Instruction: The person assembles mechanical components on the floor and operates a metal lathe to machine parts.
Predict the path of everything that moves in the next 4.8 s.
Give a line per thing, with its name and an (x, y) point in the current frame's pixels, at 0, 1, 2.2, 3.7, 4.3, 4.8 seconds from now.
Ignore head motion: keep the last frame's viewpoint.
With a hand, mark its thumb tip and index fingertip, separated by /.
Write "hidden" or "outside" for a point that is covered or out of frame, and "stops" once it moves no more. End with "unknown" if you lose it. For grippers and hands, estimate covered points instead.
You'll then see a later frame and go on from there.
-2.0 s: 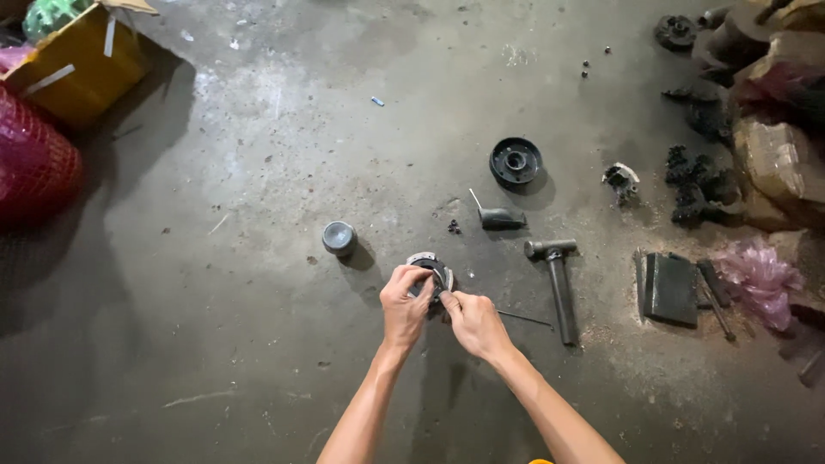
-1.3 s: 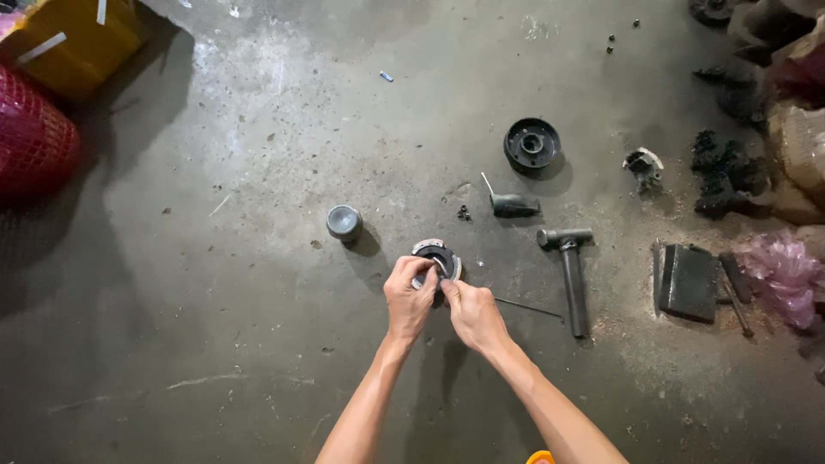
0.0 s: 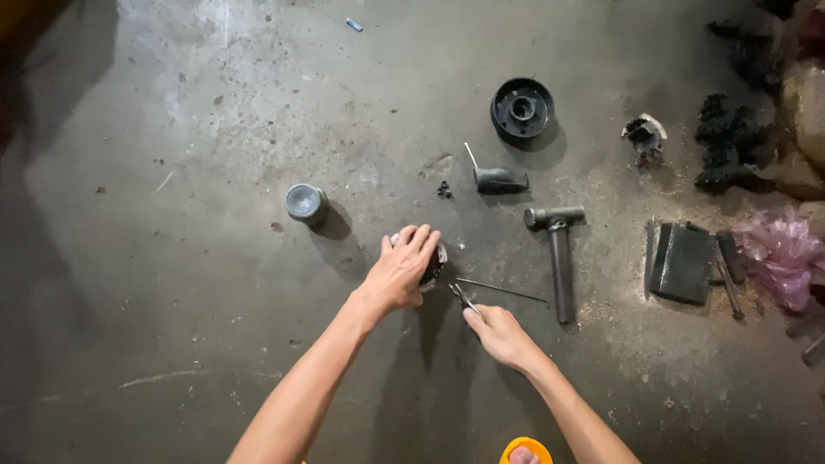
round clutch assembly with pale shoes: (425, 259) (453, 240) (440, 239) (439, 256) stops
pliers with dark handles: (465, 300) (480, 274) (461, 272) (456, 285) stops
left hand: (409, 300)/(434, 233) (379, 250)/(380, 245) (436, 250)/(429, 261) (379, 254)/(377, 252) (398, 256)/(395, 252) (429, 274)/(436, 269)
right hand: (472, 314)/(474, 331) (471, 290)/(479, 306) (451, 289)/(457, 303) (453, 301)/(461, 310) stops

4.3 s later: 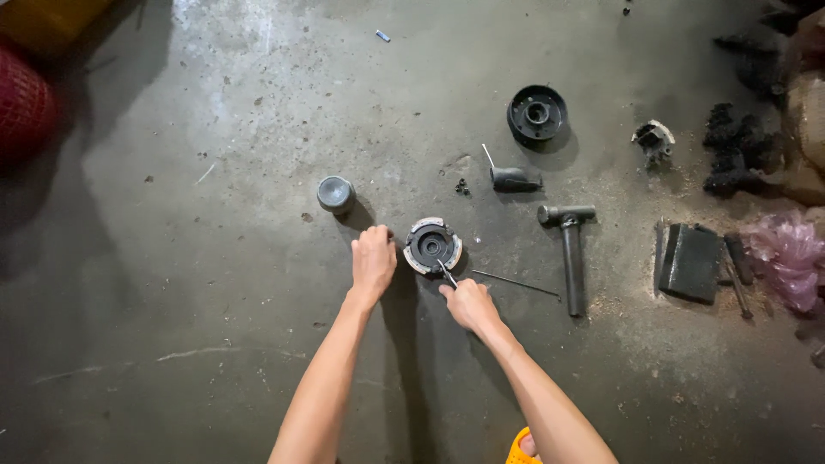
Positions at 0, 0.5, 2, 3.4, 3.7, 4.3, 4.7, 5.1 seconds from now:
round clutch assembly with pale shoes: (432, 246) (431, 242) (428, 233) (433, 242) (431, 241) (430, 233) (428, 228) (410, 225)
pliers with dark handles: (449, 275) (445, 274) (453, 274) (455, 268) (451, 271) (448, 263) (450, 243) (426, 242)
left hand: (392, 246)/(389, 242) (422, 264)/(428, 259) (431, 266)/(428, 253) (420, 262)/(424, 264) (417, 263)/(423, 263) (415, 255)/(420, 256) (410, 250)/(414, 242) (393, 176)/(394, 168)
right hand: (443, 290)/(453, 299) (443, 291)/(450, 299) (454, 290)/(462, 291) (460, 269)/(471, 270) (463, 274)/(471, 273) (458, 258)/(467, 259) (457, 258)/(459, 261) (436, 264)/(445, 268)

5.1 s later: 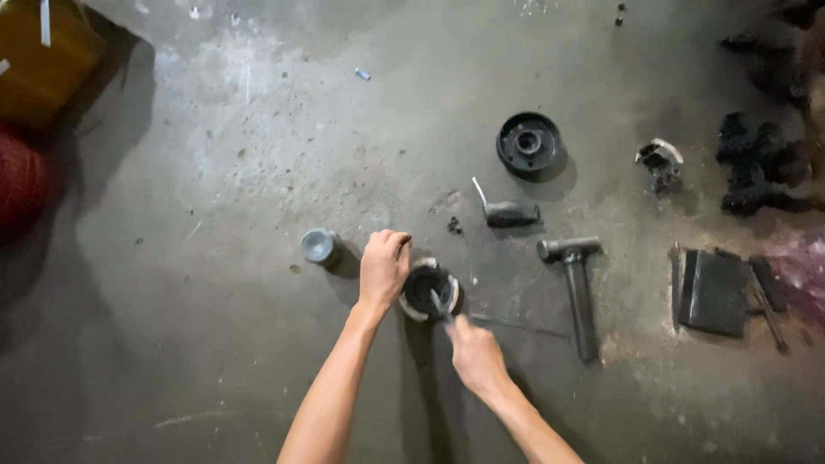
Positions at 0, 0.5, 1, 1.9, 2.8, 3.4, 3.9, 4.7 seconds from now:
round clutch assembly with pale shoes: (429, 290) (429, 290) (441, 296) (443, 282) (458, 279) (456, 274) (454, 275) (449, 276)
pliers with dark handles: (442, 309) (481, 337) (471, 293) (448, 297) (502, 341) (475, 322) (475, 312) (469, 311)
left hand: (408, 247)/(409, 239) (428, 199)/(426, 194) (431, 272)/(433, 263) (438, 292)/(437, 291) (473, 308)/(459, 249) (454, 308)/(446, 247) (444, 293)/(431, 250) (404, 297)/(404, 289)
right hand: (451, 333)/(461, 338) (470, 352)/(465, 351) (469, 310)/(468, 317) (450, 309)/(456, 338) (503, 359)/(510, 384) (473, 339)/(477, 353) (468, 325)/(475, 343) (462, 322)/(471, 346)

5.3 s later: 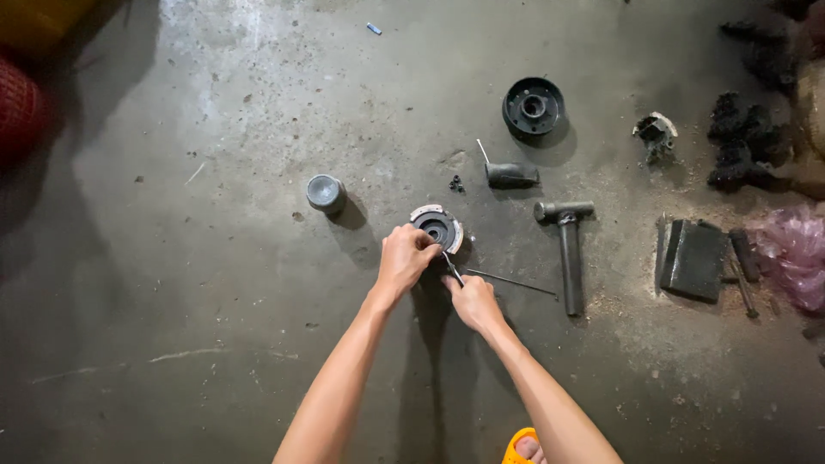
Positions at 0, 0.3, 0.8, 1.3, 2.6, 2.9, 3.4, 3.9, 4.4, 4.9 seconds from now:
left hand: (438, 248)/(433, 250) (429, 247)/(429, 249) (435, 257)/(431, 254) (436, 267)/(433, 255) (421, 269)/(429, 265) (421, 267)/(429, 263) (421, 264)/(427, 261) stops
right hand: (448, 282)/(451, 297) (448, 284)/(450, 298) (449, 287)/(453, 302) (448, 285)/(453, 300) (456, 281)/(472, 290) (456, 270)/(473, 295) (456, 267)/(464, 293) (450, 270)/(461, 294) (448, 267)/(463, 296) (448, 270)/(469, 282)

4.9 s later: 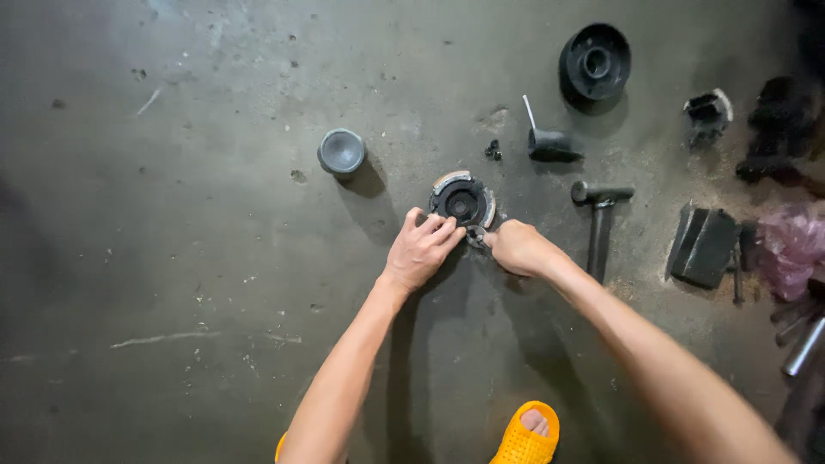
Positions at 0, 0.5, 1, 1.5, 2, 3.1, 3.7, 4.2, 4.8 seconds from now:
round clutch assembly with pale shoes: (462, 202) (513, 174) (513, 174) (513, 174) (513, 174) (513, 174) (513, 174) (513, 174) (570, 151)
pliers with dark handles: (485, 240) (488, 207) (552, 286) (730, 247) stops
metal hammer: (601, 228) (601, 228) (601, 228) (601, 228) (601, 228) (658, 227) (686, 223) (689, 230) (689, 230)
short grey metal cylinder: (342, 152) (342, 152) (342, 152) (342, 152) (342, 152) (342, 152) (342, 152) (378, 174) (382, 177)
left hand: (454, 230)/(458, 229) (439, 244)/(456, 214) (435, 232)/(435, 221) (387, 186)/(381, 159) (308, 174)/(287, 165) (376, 187)/(364, 173) (391, 214)/(376, 187) (415, 196)/(410, 149) (422, 191)/(429, 140)
right hand: (482, 239)/(500, 252) (497, 225)/(500, 229) (556, 305)/(557, 297) (576, 278)/(576, 273) (687, 200)/(691, 202) (637, 240)/(664, 232) (670, 233)/(693, 230) (561, 205)/(581, 180) (561, 138)/(578, 128)

